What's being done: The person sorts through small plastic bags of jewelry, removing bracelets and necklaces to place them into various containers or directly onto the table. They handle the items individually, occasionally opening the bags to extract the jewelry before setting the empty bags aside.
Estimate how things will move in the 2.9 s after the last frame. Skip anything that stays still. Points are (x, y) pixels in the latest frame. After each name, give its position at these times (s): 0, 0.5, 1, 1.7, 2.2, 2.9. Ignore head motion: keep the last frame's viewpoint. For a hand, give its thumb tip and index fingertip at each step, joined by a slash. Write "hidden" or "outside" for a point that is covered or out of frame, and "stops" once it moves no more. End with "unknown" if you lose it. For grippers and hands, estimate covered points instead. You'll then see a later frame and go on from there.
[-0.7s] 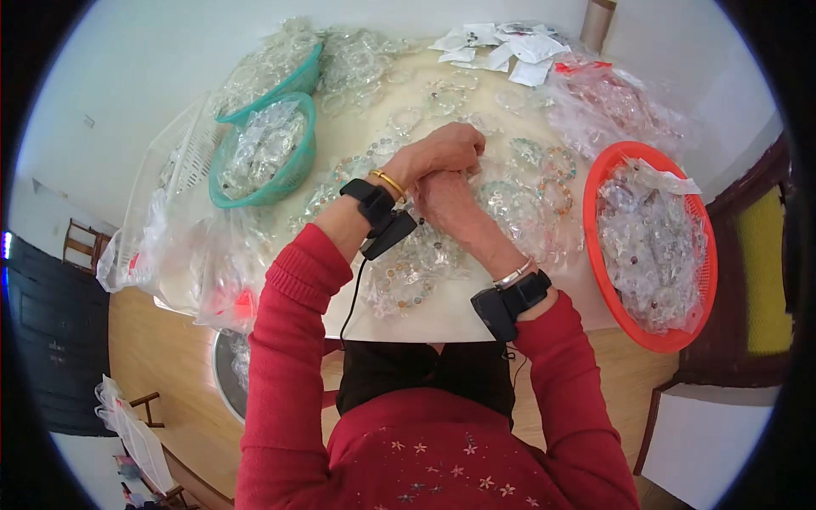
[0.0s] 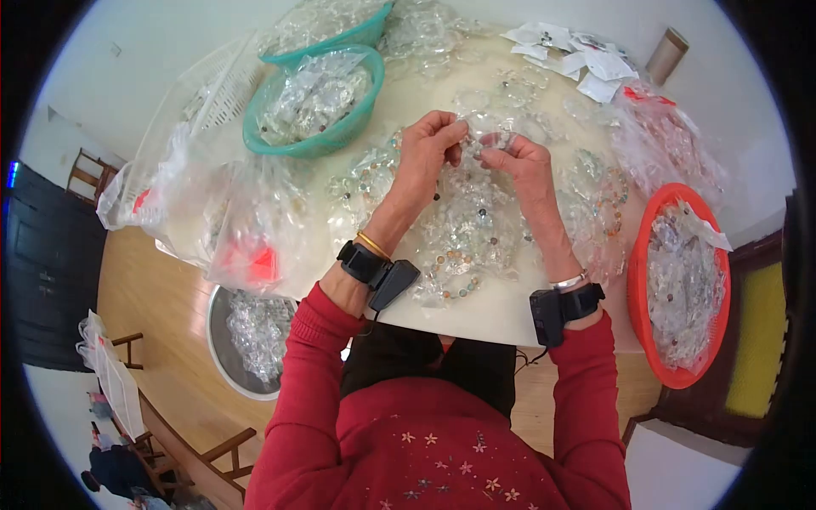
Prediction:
bagged clear bead bracelet: (495, 138) (511, 142) (536, 139) (504, 139) (493, 145) (512, 93)
bagged bracelet with black and clear beads: hidden hidden (494, 144) (478, 149) (481, 144) (486, 138)
left hand: (463, 126)/(461, 129) (441, 115)/(449, 120) (480, 175)/(478, 151) (478, 167)/(463, 158) stops
right hand: (488, 153)/(484, 144) (509, 138)/(503, 137) (541, 132)/(540, 123) (506, 128)/(508, 104) (484, 120)/(488, 100) (505, 98)/(519, 80)

